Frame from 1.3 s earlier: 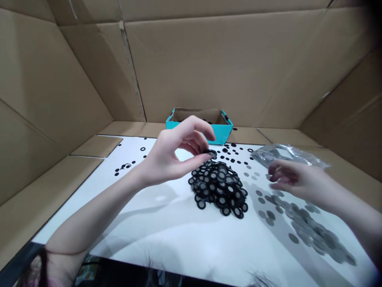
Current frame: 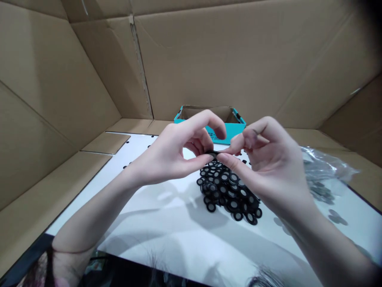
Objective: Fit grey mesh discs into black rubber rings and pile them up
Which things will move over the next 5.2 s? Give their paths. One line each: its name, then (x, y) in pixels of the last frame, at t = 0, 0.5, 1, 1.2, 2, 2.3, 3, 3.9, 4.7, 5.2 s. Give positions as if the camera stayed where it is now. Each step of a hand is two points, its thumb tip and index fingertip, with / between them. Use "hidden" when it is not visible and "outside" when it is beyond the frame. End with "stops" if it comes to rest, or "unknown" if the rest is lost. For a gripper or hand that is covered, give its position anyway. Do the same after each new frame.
black rubber ring: (215, 155) (217, 152) (215, 152) (214, 156) (217, 151) (219, 154) (219, 162) (233, 171) hidden hidden
grey mesh disc: (215, 155) (218, 153) (215, 153) (214, 157) (217, 152) (219, 154) (220, 162) (233, 171) hidden hidden
black rubber ring: hidden hidden hidden hidden hidden hidden hidden (146, 177) (146, 176) (160, 176)
left hand: (216, 156)/(222, 143) (216, 156)/(225, 145) (212, 155)/(225, 148) (207, 158)/(220, 156) (215, 152)/(220, 137) (225, 163)/(233, 139) (217, 163)/(243, 154) (171, 164)/(184, 150) (143, 176)/(150, 176) (157, 175)/(157, 176)
right hand: (219, 153)/(250, 149) (225, 153)/(257, 153) (225, 153)/(245, 148) (222, 156)/(250, 155) (222, 155)/(248, 151) (222, 154)/(235, 147) (217, 162)/(230, 148) (234, 171)/(235, 167) (260, 174)/(259, 174) (286, 201)/(285, 195)

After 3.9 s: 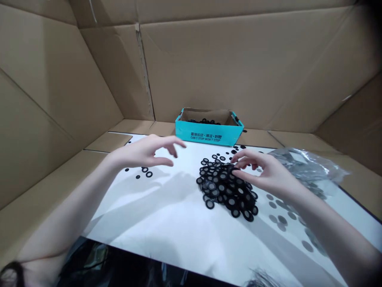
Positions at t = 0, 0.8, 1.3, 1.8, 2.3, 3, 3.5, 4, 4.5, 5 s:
black rubber ring: (149, 174) (149, 174) (162, 174) (169, 174) (169, 175) (231, 189) (224, 169) (210, 146) (207, 142) hidden
grey mesh disc: hidden hidden hidden hidden (311, 220) (236, 188) (228, 169) (218, 149) (215, 146) (221, 152)
left hand: (174, 162)/(185, 149) (144, 174)/(152, 175) (158, 174)/(158, 174) (166, 174)/(166, 175) (167, 175)/(166, 176) (235, 199)/(235, 172) (229, 174)/(227, 153) (216, 151)/(218, 133) (215, 144)/(217, 129) (218, 149)/(225, 138)
right hand: (233, 170)/(233, 166) (257, 173)/(256, 174) (281, 199)/(280, 194) (300, 209)/(298, 206) (311, 213)/(311, 206) (240, 189)/(247, 175) (234, 172)/(235, 163) (220, 152)/(230, 140) (218, 150)/(231, 139) (225, 156)/(242, 144)

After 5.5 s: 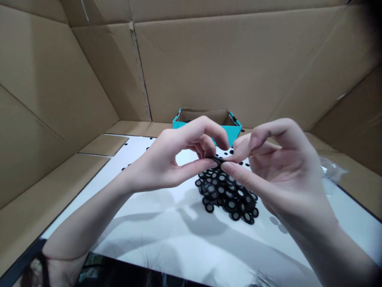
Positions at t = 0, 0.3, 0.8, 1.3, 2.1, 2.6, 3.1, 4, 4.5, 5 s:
black rubber ring: (218, 162) (211, 167) (217, 150) (208, 159) (206, 162) (208, 160) (210, 154) (208, 161) (215, 160) (217, 166)
grey mesh disc: (218, 163) (211, 167) (218, 152) (209, 160) (207, 163) (209, 160) (210, 155) (208, 162) (216, 160) (218, 166)
left hand: (214, 163)/(225, 153) (206, 170)/(218, 164) (216, 154)/(220, 141) (205, 159)/(214, 154) (202, 162)/(213, 162) (203, 161)/(215, 160) (209, 157)/(217, 151) (203, 161)/(215, 158) (222, 168)/(233, 153) (219, 170)/(240, 157)
right hand: (226, 164)/(254, 150) (220, 165)/(254, 159) (223, 157)/(249, 148) (217, 158)/(243, 158) (214, 163)/(241, 157) (216, 161)/(238, 158) (216, 156)/(236, 151) (215, 162)/(233, 160) (218, 158)/(226, 150) (213, 166)/(219, 152)

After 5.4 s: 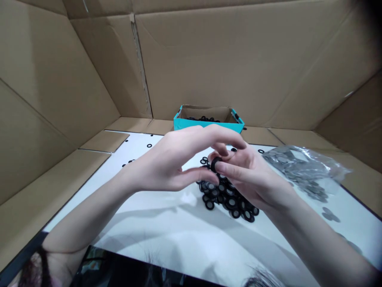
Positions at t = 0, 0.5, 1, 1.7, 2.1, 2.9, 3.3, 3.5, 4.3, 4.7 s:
black rubber ring: (216, 165) (214, 169) (224, 165) hidden hidden hidden hidden hidden hidden hidden
grey mesh disc: (217, 165) (214, 169) (224, 165) hidden hidden hidden hidden hidden hidden hidden
black rubber ring: hidden hidden (142, 170) (142, 170) (143, 169) (162, 165) (220, 180) (222, 182) (211, 148) (214, 147)
grey mesh disc: hidden hidden hidden hidden hidden (296, 192) (262, 192) (236, 182) (214, 148) (216, 148)
left hand: (218, 173)/(245, 157) (210, 169)/(236, 153) (172, 155)/(177, 146) (145, 165)/(144, 160) (140, 171)/(142, 167) (162, 166)/(158, 164) (224, 186)/(219, 166) (226, 194)/(222, 165) (212, 152)/(212, 125) (215, 150)/(215, 129)
right hand: (214, 164)/(222, 149) (211, 171)/(218, 151) (225, 166)/(225, 166) (261, 163)/(264, 149) (288, 185)/(308, 203) (294, 193)/(296, 189) (266, 191)/(275, 185) (240, 182)/(247, 177) (221, 153)/(229, 138) (222, 154)/(230, 142)

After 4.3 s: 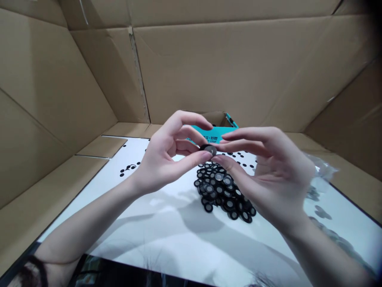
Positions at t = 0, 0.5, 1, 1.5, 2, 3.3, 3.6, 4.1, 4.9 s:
black rubber ring: (209, 151) (211, 151) (211, 160) (212, 158) (211, 161) (205, 159) (207, 160) (207, 157) (207, 156)
grey mesh disc: (211, 151) (213, 151) (211, 160) (212, 159) (212, 162) (206, 160) (207, 161) (207, 158) (207, 156)
left hand: (209, 155)/(209, 130) (212, 153)/(211, 134) (213, 155)/(214, 138) (213, 159)/(214, 140) (207, 160)/(214, 143) (202, 159)/(216, 152) (202, 161)/(211, 156) (204, 161)/(214, 149) (206, 159)/(211, 146)
right hand: (217, 156)/(224, 142) (219, 157)/(226, 146) (215, 163)/(221, 145) (214, 161)/(218, 146) (216, 163)/(232, 153) (215, 161)/(227, 157) (215, 160)/(239, 158) (215, 159)/(228, 154) (213, 157)/(231, 157)

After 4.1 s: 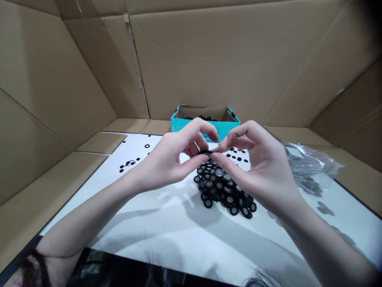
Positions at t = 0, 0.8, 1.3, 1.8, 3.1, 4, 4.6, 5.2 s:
black rubber ring: (207, 152) (206, 151) (203, 154) (204, 155) (211, 160) (209, 168) (223, 172) hidden
grey mesh disc: (207, 154) (207, 152) (204, 155) (204, 156) (211, 160) (210, 168) (223, 172) hidden
left hand: (204, 157)/(215, 144) (206, 155)/(211, 141) (198, 156)/(215, 148) (198, 157)/(210, 156) (215, 168)/(231, 151) (207, 169)/(242, 162) (154, 140)/(154, 137) (151, 138)/(149, 135)
right hand: (215, 155)/(229, 149) (213, 152)/(233, 152) (212, 156)/(227, 151) (216, 156)/(236, 155) (213, 159)/(219, 145) (205, 166)/(214, 148) (226, 171)/(227, 171) (271, 181)/(270, 178)

